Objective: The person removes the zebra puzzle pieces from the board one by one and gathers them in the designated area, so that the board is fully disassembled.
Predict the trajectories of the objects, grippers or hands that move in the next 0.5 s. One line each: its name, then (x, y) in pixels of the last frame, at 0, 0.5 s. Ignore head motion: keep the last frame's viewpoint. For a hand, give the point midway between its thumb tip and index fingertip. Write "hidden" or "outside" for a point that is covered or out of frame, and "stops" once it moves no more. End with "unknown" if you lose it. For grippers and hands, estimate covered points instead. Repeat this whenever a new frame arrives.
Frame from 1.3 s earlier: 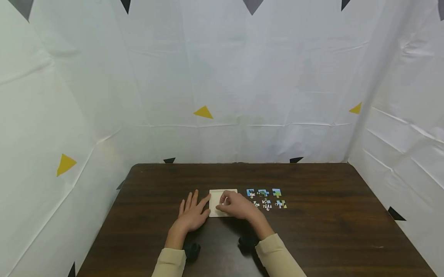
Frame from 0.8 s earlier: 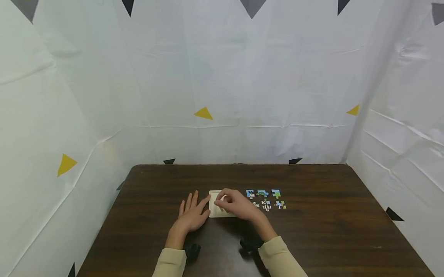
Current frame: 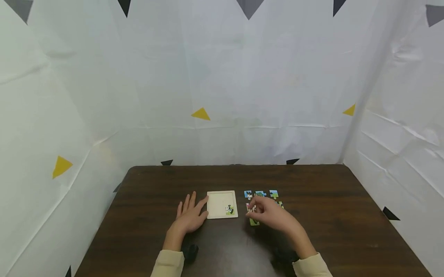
green edge puzzle piece with zebra legs: (253, 209) (267, 216)
right hand: (248, 209) (264, 215)

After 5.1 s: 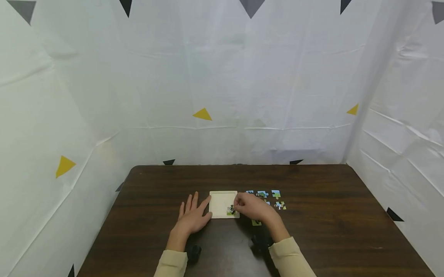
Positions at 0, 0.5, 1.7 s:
green corner puzzle piece with black and white patch: (231, 210) (231, 209) (285, 217)
right hand: (235, 204) (237, 204) (288, 210)

